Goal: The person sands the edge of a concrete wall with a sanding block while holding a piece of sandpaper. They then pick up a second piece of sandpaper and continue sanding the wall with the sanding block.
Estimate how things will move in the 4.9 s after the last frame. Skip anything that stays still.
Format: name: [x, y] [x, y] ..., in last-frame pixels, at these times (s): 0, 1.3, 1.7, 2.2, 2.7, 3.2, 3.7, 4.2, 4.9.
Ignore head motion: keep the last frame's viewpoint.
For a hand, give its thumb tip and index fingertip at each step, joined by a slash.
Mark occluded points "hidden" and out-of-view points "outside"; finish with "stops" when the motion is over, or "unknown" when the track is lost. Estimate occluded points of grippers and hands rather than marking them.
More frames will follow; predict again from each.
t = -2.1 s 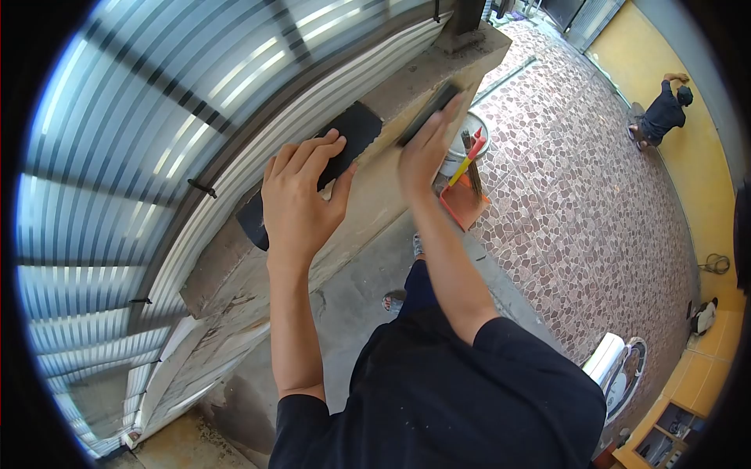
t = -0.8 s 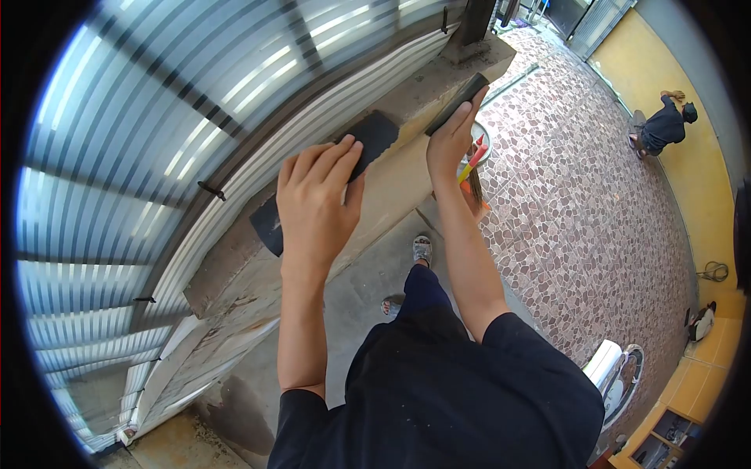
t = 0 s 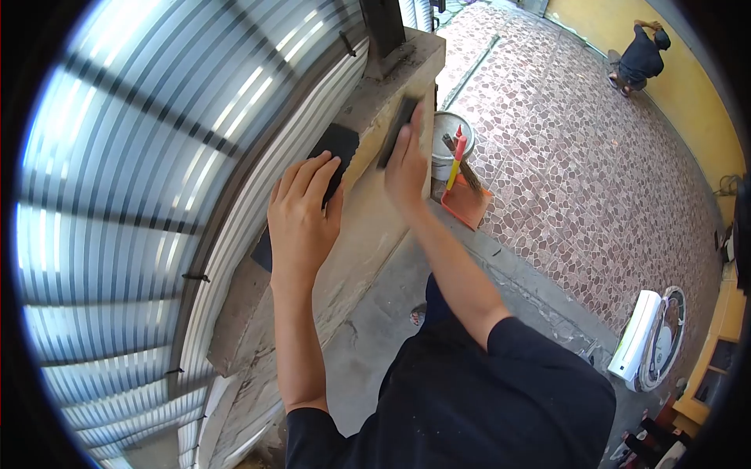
dark sanding block: [397, 131] [405, 118] [429, 80] [434, 79] [436, 76] [421, 95] [395, 127] [384, 148] [397, 119]
right hand: [404, 130]/[424, 106] [410, 118]/[433, 96] [436, 74]/[455, 60] [440, 72]/[454, 60] [446, 71]/[452, 67] [433, 86]/[442, 78] [406, 122]/[424, 104] [398, 140]/[416, 118] [407, 113]/[426, 94]

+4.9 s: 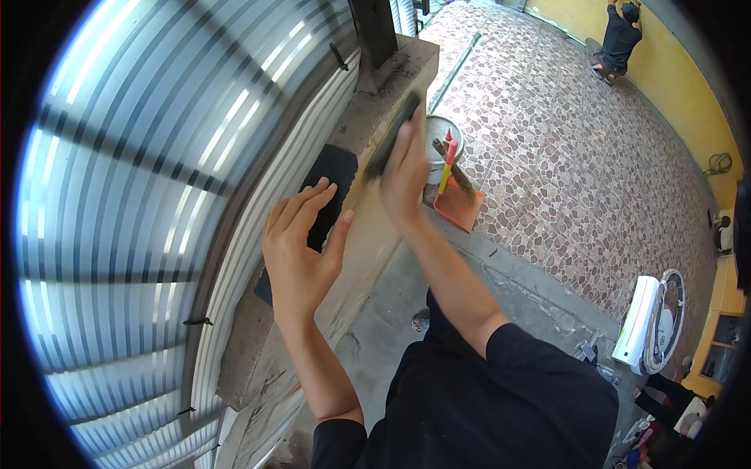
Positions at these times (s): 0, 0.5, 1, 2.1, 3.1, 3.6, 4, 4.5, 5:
dark sanding block: [393, 135] [367, 177] [365, 190] [413, 113] [432, 83] [425, 82] [390, 138] [382, 158] [364, 191]
right hand: [403, 129]/[421, 106] [370, 176]/[397, 144] [366, 188]/[391, 156] [419, 104]/[439, 87] [438, 73]/[451, 64] [432, 75]/[449, 61] [404, 121]/[427, 96] [398, 136]/[421, 107] [374, 174]/[399, 139]

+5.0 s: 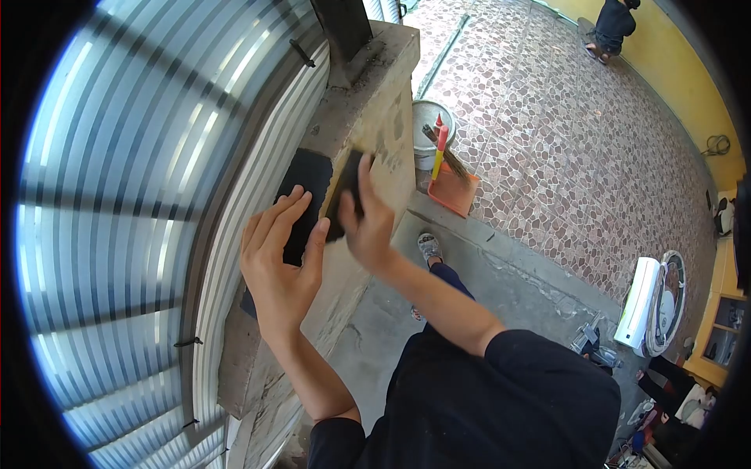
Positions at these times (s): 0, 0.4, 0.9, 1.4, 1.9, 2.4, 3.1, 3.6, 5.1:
dark sanding block: [344, 195] [371, 123] [354, 148] [339, 195] [333, 231] [331, 202] [319, 245] [312, 261] [358, 138]
black sandpaper sheet with green printed back: [289, 231] [286, 235] [286, 235] [285, 237] [284, 238] [284, 235] [277, 240] [272, 244] [279, 243]
left hand: [320, 224]/[305, 198] [320, 224]/[304, 199] [318, 223]/[302, 198] [319, 223]/[302, 200] [314, 231]/[292, 214] [305, 240]/[287, 222] [297, 239]/[280, 223] stops
right hand: [354, 175]/[377, 136] [373, 118]/[400, 84] [350, 150]/[379, 109] [342, 179]/[366, 138] [334, 213]/[346, 177] [332, 195]/[354, 154] [319, 231]/[337, 191] [309, 253]/[320, 215] [354, 145]/[378, 106]

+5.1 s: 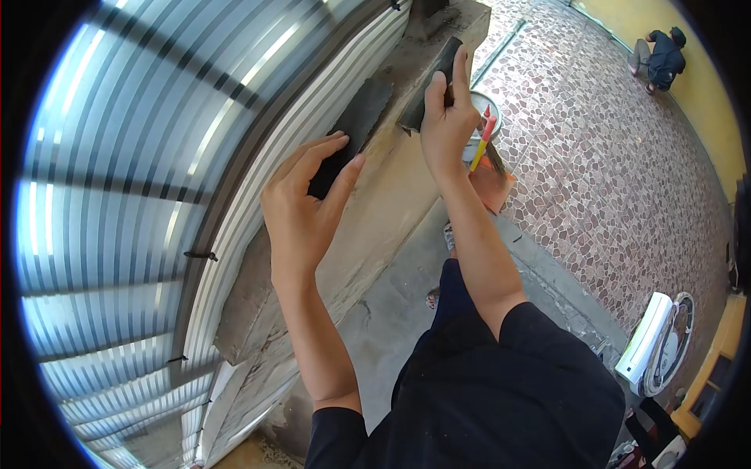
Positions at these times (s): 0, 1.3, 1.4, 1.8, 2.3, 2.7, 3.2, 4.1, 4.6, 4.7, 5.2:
dark sanding block: [429, 84] [479, 38] [445, 77] [436, 78] [385, 160] [376, 167] [361, 194] [386, 142] [369, 182] [362, 197] [369, 173]
black sandpaper sheet with green printed back: [334, 161] [338, 155] [339, 151] [337, 151] [338, 154] [334, 151] [193, 354] [196, 368] [204, 352] [206, 345] [222, 407]
left hand: [356, 160]/[339, 140] [357, 163]/[341, 143] [357, 162]/[342, 143] [358, 161]/[341, 144] [357, 159]/[340, 144] [346, 158]/[335, 141] [191, 372]/[195, 358] [186, 384]/[188, 370] [200, 369]/[200, 362] [205, 362]/[204, 359] [221, 420]/[218, 417]
right hand: [424, 90]/[453, 60] [474, 42]/[493, 28] [451, 68]/[476, 45] [440, 77]/[463, 51] [391, 145]/[419, 108] [379, 156]/[405, 118] [361, 185]/[378, 145] [376, 152]/[399, 111] [368, 173]/[392, 129] [358, 198]/[373, 154] [367, 184]/[393, 132]

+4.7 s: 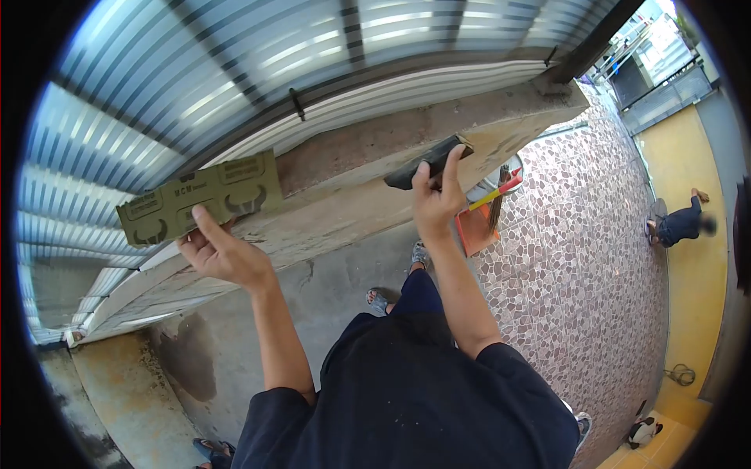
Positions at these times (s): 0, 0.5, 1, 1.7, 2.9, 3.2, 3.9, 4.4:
dark sanding block: [428, 163] [446, 150] [450, 153] [328, 206] [262, 240] [234, 268] [236, 249] [228, 237]
black sandpaper sheet with green printed back: [202, 199] [164, 277] [173, 272] [175, 285] [182, 307] [190, 303] [184, 268] [187, 273]
left hand: [191, 214]/[187, 212] [156, 290]/[152, 286] [158, 281]/[165, 273] [162, 293]/[172, 287] [172, 312]/[183, 312] [181, 306]/[191, 307] [177, 271]/[185, 272] [179, 276]/[188, 278]
right hand: [423, 162]/[461, 139] [442, 156]/[482, 136] [445, 159]/[487, 142] [317, 212]/[359, 191] [256, 251]/[258, 225] [232, 276]/[230, 247] [230, 258]/[248, 261] [226, 255]/[247, 260]

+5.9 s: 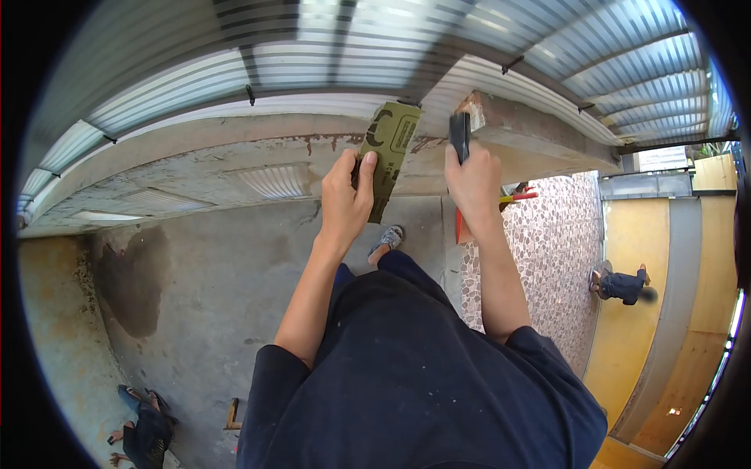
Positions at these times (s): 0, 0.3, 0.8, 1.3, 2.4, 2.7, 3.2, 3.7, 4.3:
dark sanding block: [460, 136] [481, 159] [476, 189] [539, 162] [551, 156] [539, 158] [559, 161] [566, 162] [572, 169]
black sandpaper sheet with green printed back: [387, 158] [384, 157] [396, 150] [543, 118] [545, 131] [548, 135] [546, 131] [537, 127] [547, 130]
left hand: [370, 157]/[364, 167] [372, 153]/[365, 163] [388, 141]/[376, 157] [538, 112]/[523, 105] [556, 119]/[562, 108] [552, 120]/[565, 117] [546, 117]/[557, 113] [535, 113]/[544, 106] [547, 118]/[558, 113]
right hand: [450, 150]/[458, 161] [472, 170]/[485, 181] [470, 189]/[475, 192] [556, 166]/[552, 166] [556, 162]/[559, 163] [552, 166]/[559, 169] [570, 168]/[571, 168] [574, 168]/[578, 170] [578, 176]/[575, 175]

